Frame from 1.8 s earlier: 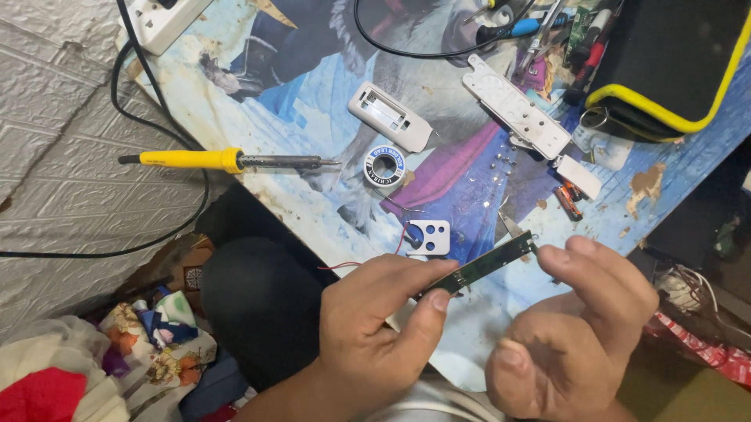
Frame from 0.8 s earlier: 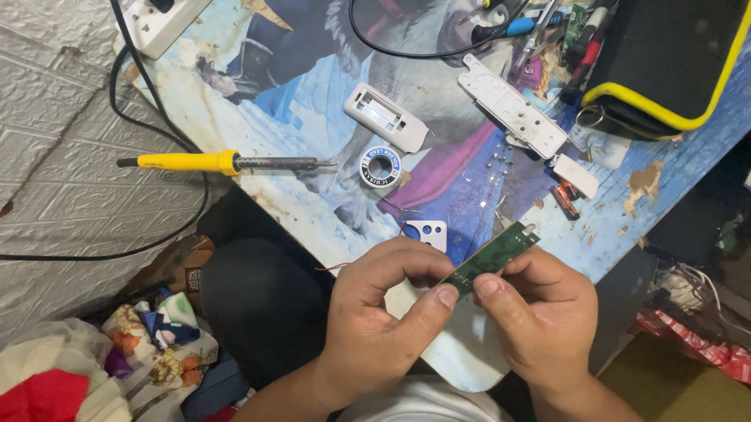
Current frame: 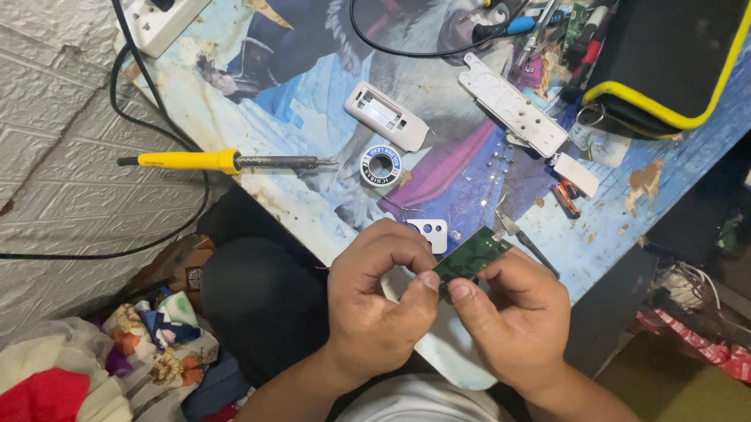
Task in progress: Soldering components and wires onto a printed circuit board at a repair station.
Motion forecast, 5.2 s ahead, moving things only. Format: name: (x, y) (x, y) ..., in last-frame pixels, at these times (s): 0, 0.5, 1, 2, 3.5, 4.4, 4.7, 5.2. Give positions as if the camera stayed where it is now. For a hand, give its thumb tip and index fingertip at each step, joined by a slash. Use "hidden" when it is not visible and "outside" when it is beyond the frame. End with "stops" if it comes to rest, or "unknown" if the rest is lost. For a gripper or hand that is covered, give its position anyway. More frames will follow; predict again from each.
green circuit board: (465, 261) (471, 261) (464, 276) (464, 276) (459, 281) (458, 277) stops
left hand: (432, 274)/(428, 282) (429, 270)/(437, 273) (426, 287)/(421, 286) (429, 288)/(425, 292) (431, 282)/(423, 300) stops
right hand: (457, 282)/(476, 294) (466, 277)/(479, 289) (451, 292)/(466, 301) (457, 294)/(478, 308) (469, 293)/(464, 315) (467, 307)/(457, 305) (477, 304)/(459, 314) (479, 299)/(457, 309)

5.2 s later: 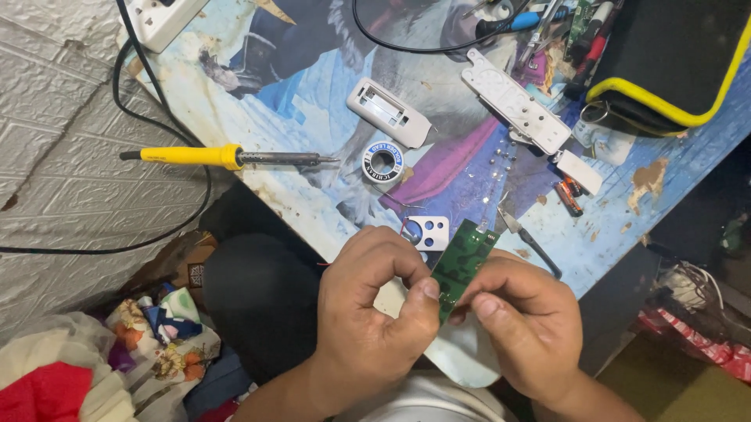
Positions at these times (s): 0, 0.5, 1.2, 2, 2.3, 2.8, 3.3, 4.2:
green circuit board: (459, 271) (354, 244) (462, 255) (444, 240) (432, 225) (425, 229) (428, 231) (439, 221)
spool of solder wire: (383, 162) (383, 162) (375, 156) (372, 148) stops
left hand: (430, 281)/(421, 296) (333, 246)/(333, 268) (442, 268)/(430, 277) (426, 246)/(418, 260) (415, 239)/(413, 247) (429, 260)/(405, 237) (419, 259)/(405, 235) (261, 179)/(269, 154)
right hand: (480, 295)/(458, 305) (529, 255)/(522, 256) (547, 259)/(540, 265) (523, 267)/(522, 270) (504, 266)/(499, 271) (483, 261)/(483, 256) (448, 262)/(445, 247) (480, 250)/(479, 240)

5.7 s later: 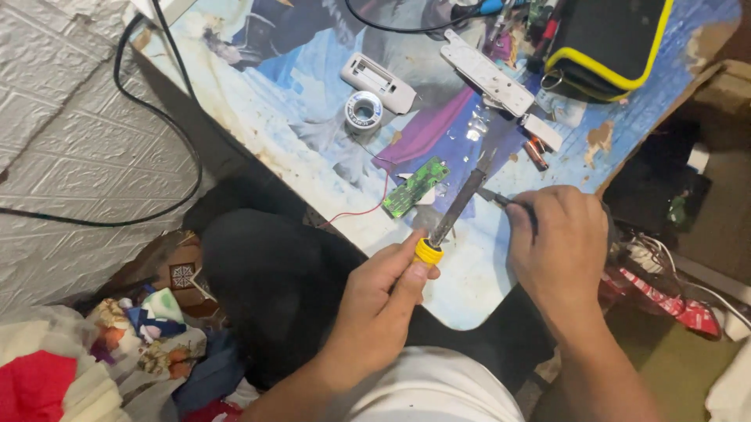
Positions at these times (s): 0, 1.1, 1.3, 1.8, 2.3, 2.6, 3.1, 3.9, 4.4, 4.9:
yellow-handled soldering iron: (431, 249) (412, 264) (420, 263) (487, 200) (491, 243) (483, 231) (492, 257) (482, 255) (475, 249) (472, 250)
spool of solder wire: (363, 111) (363, 111) (363, 111) (363, 111) (330, 88) (330, 84) (309, 90) (316, 124) (331, 126) (331, 127)
black tweezers: (499, 199) (504, 192) (506, 178) (479, 186) stops
left hand: (419, 265)/(429, 232) (411, 287)/(406, 251) (421, 288)/(411, 246) (459, 242)/(468, 225) (316, 131)/(333, 127) (314, 119)/(323, 124) (309, 130)/(315, 131) (332, 172)/(343, 164) (339, 172)/(353, 164) (340, 174)/(353, 165)
right hand: (516, 209)/(517, 204) (541, 206)/(530, 209) (525, 196)/(526, 196) (458, 263)/(477, 232) (511, 257)/(482, 251) (499, 264)/(494, 243) (502, 281)/(504, 263) (498, 269)/(491, 254) (492, 260)/(486, 251) (489, 257)/(480, 249)

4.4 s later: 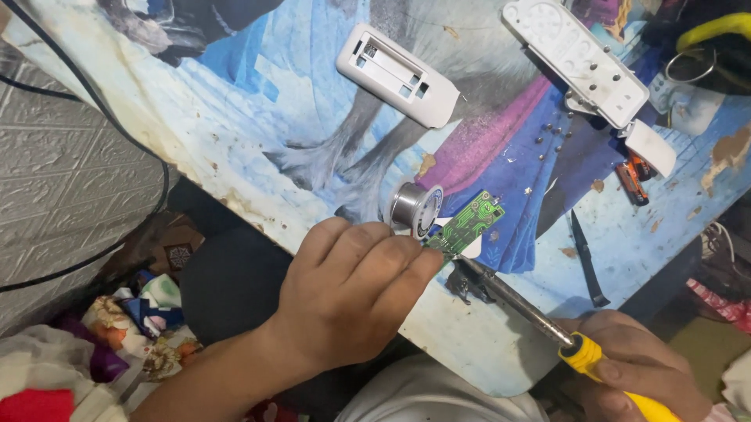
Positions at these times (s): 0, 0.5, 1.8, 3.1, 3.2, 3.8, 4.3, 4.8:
yellow-handled soldering iron: (580, 352) (573, 350) (573, 350) (566, 353) (565, 353) (561, 354) stops
right hand: (607, 377)/(597, 361) (597, 363)/(591, 358) (597, 368)/(590, 356) (572, 381)/(570, 363) (575, 388)/(571, 365) (571, 386)/(564, 369) stops

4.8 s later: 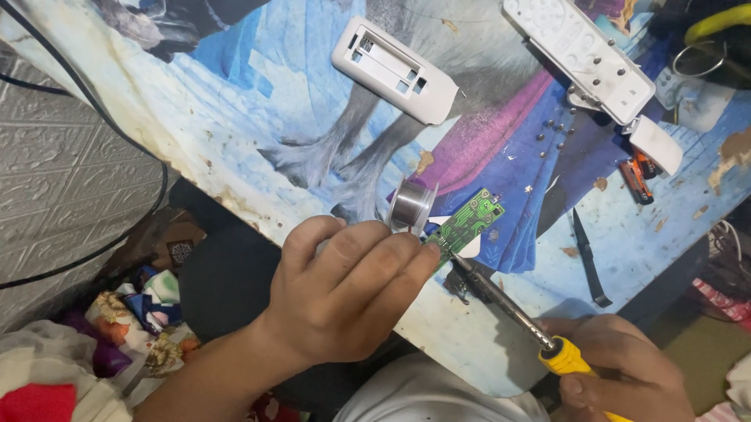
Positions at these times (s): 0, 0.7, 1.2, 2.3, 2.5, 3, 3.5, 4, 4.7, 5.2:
green circuit board: (461, 230) (461, 230) (461, 230) (462, 247) (464, 251) (460, 253) (463, 254) (453, 261) (461, 266) (460, 266)
yellow-handled soldering iron: (560, 354) (565, 352) (575, 355) (589, 351) (588, 350) (585, 352) (589, 351) stops
spool of solder wire: (412, 207) (407, 200) (391, 187) (375, 174) stops
left hand: (414, 282)/(435, 252) (413, 266)/(432, 246) (395, 250)/(416, 237) (445, 281)/(420, 249) (444, 284)/(422, 250) (439, 283)/(426, 250) (440, 284)/(425, 249) (435, 280)/(427, 244) (436, 285)/(431, 246) (437, 287)/(430, 248)
right hand: (569, 387)/(564, 374) (575, 389)/(574, 377) (584, 389)/(585, 375) (610, 377)/(617, 361) (608, 381)/(618, 362) (605, 381)/(606, 360) (612, 382)/(618, 364) (616, 375)/(617, 360) (613, 370)/(611, 356) (612, 372)/(611, 357)

